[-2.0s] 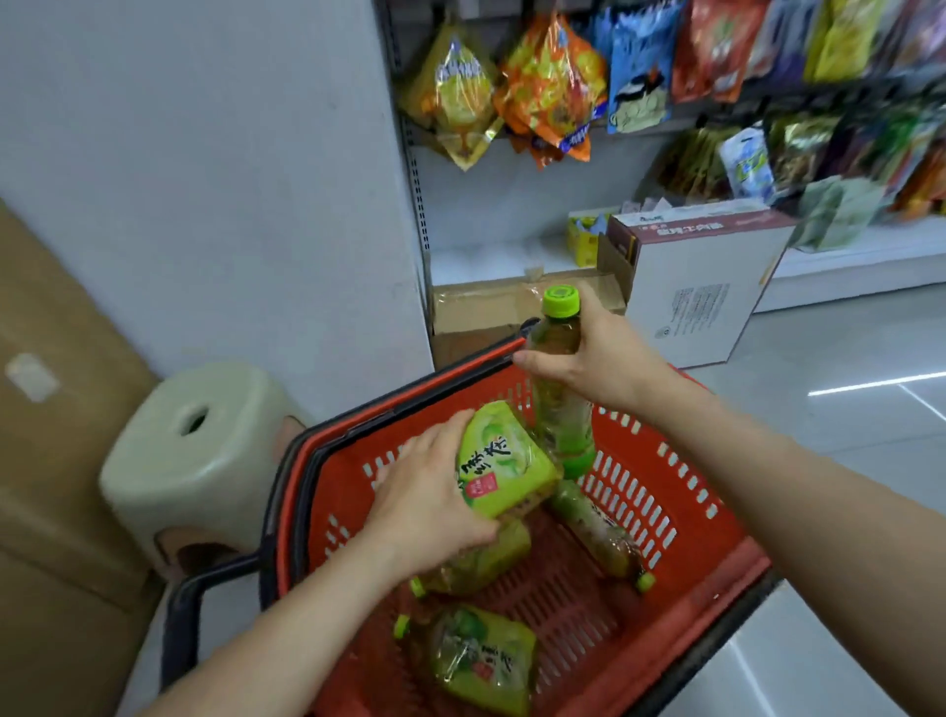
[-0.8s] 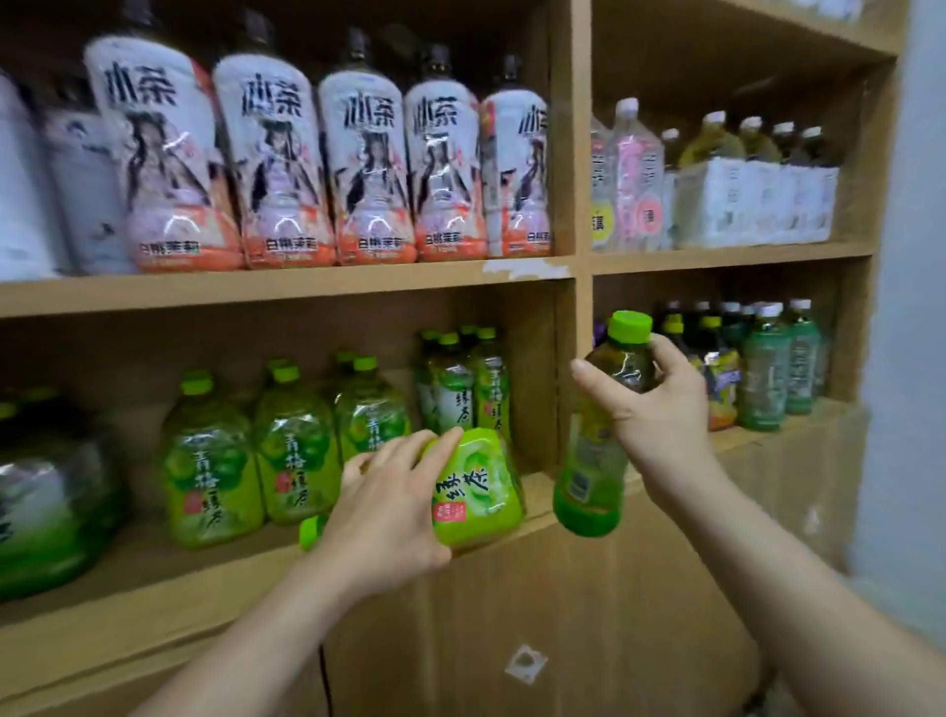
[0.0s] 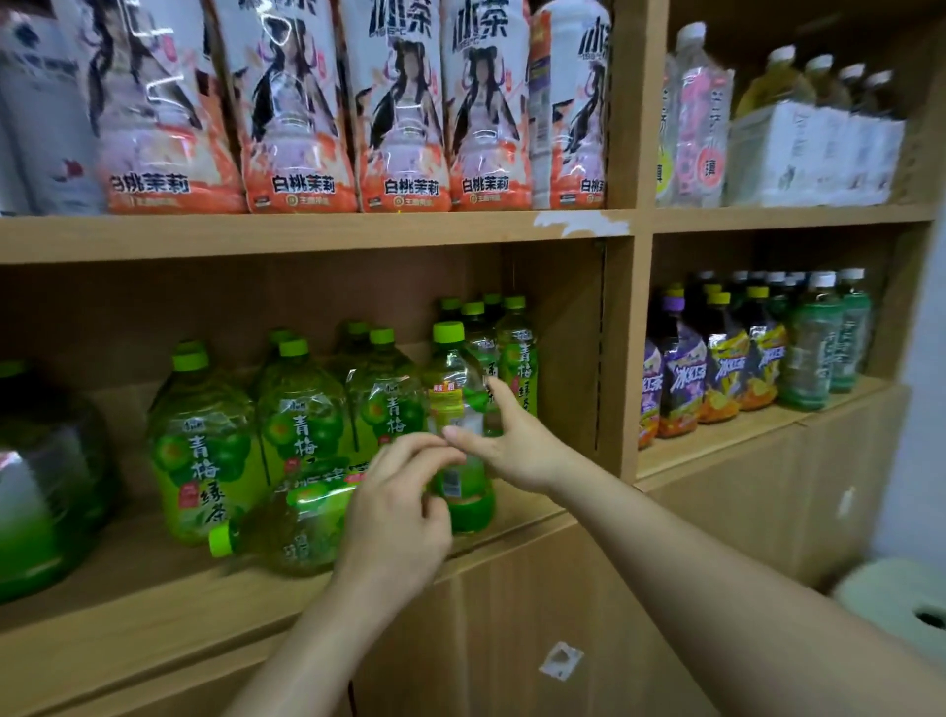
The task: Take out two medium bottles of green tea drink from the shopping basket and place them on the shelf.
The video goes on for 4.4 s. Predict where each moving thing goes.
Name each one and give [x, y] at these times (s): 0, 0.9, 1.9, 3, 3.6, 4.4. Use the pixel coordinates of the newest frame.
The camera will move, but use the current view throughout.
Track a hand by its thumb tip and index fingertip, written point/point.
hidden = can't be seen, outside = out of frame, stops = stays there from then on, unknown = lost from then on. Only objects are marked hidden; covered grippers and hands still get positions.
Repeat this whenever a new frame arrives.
wide green plum tea bottle: [313, 520] hidden hidden hidden hidden [377, 503]
left hand: [429, 495]/[463, 454] outside outside outside outside [871, 670]/outside
right hand: [437, 427]/[473, 373] outside outside outside outside outside

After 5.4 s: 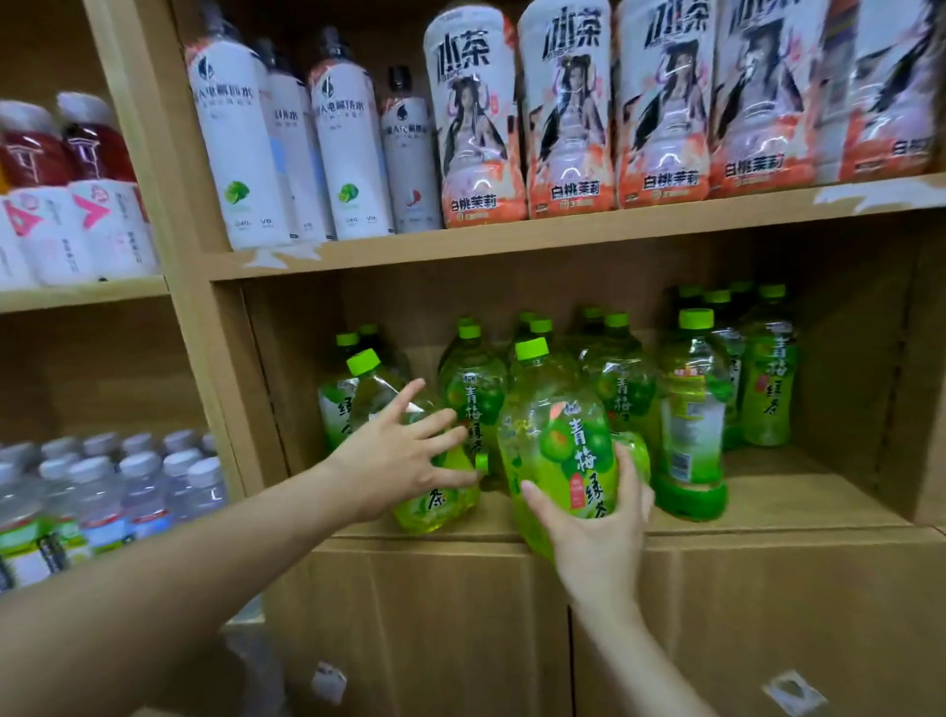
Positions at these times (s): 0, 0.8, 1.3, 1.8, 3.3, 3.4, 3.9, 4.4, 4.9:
wide green plum tea bottle: [559, 451] [491, 452] [464, 438] [450, 451] stops
wide green plum tea bottle: [414, 451] [398, 443] [371, 438] stops
left hand: [414, 479]/[493, 466] [426, 450]/[371, 363] [408, 441]/[336, 372] [609, 483]/[638, 463] unknown
right hand: [520, 490]/[609, 436] [433, 492]/[545, 450] [410, 477]/[517, 439] [598, 534]/[587, 478] unknown

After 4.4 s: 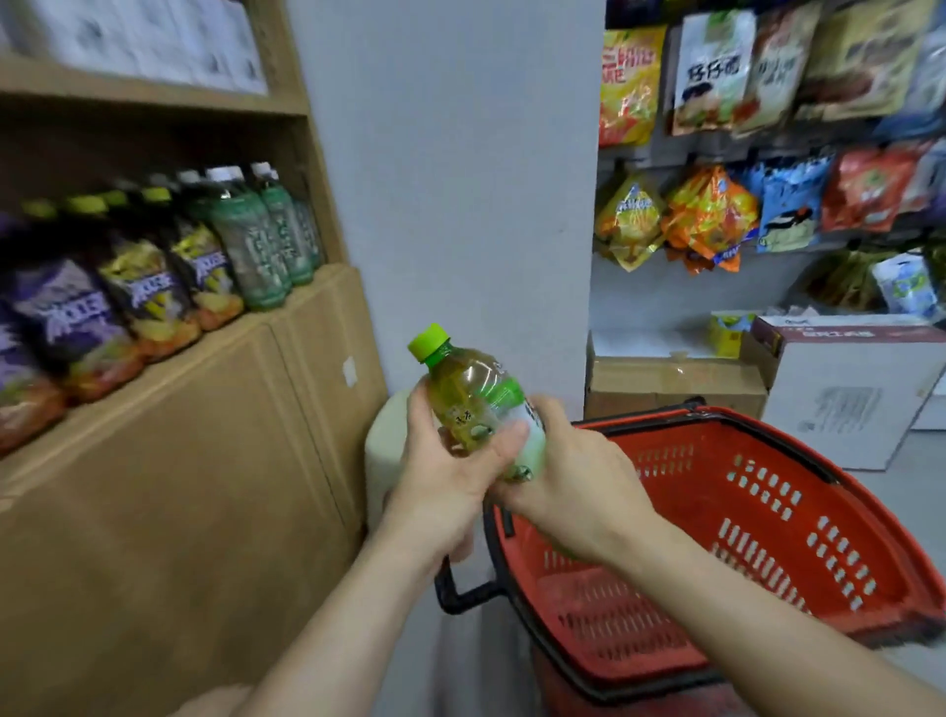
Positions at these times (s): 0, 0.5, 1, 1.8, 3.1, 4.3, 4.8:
slim green tea bottle: [485, 411] [17, 540] outside outside outside outside outside
left hand: [532, 426]/[473, 374] outside unknown
right hand: [480, 474]/[516, 418] outside/[31, 554] outside outside outside unknown

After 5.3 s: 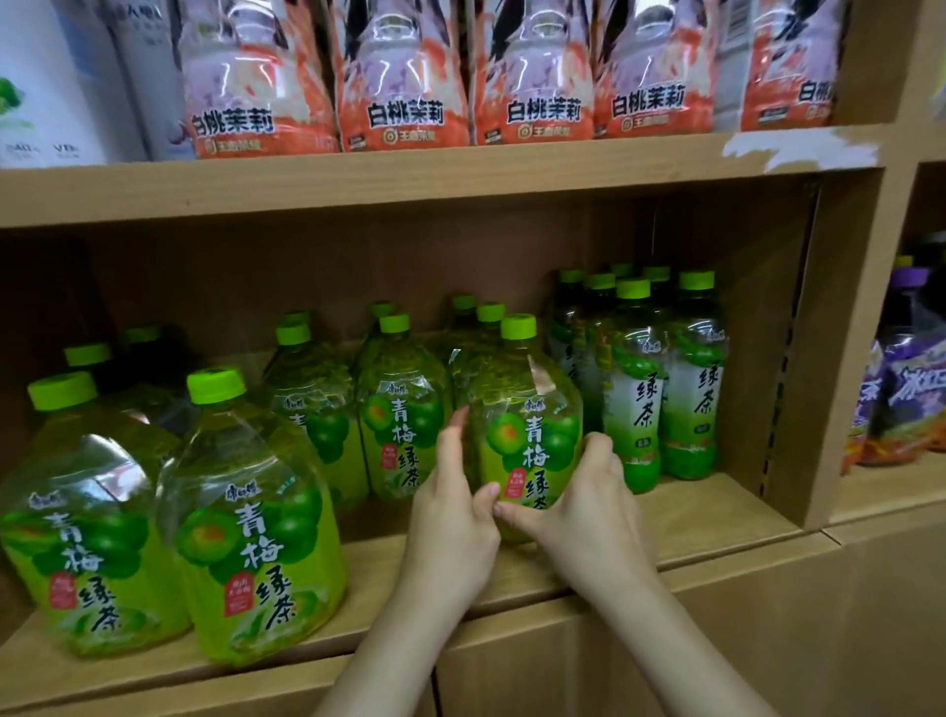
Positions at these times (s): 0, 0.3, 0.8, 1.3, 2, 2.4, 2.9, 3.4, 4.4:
wide green plum tea bottle: [523, 436] [525, 434] [500, 452] [509, 438] [514, 439] [523, 439] [523, 439] [524, 439] [510, 439]
wide green plum tea bottle: [251, 529] [251, 529] [281, 502] [417, 462] [411, 454] [393, 461] stops
wide green plum tea bottle: [96, 525] [96, 525] [96, 525] [96, 525] [96, 525] [93, 528] [198, 508] [298, 469] [285, 472]
left hand: [490, 491]/[470, 408] [493, 489]/[469, 411] [275, 582]/[165, 510] [397, 514]/[337, 449] [403, 519]/[341, 448] [139, 559]/outside [249, 524]/[115, 481] [333, 492]/[246, 442] [279, 461]/[259, 435]
right hand: [486, 508]/[575, 448] [486, 506]/[584, 440] [260, 592]/[324, 449] [468, 453]/[560, 355] [452, 481]/[564, 361] [394, 506]/[387, 395] [396, 495]/[374, 410] [489, 455]/[587, 380] [475, 470]/[558, 403]

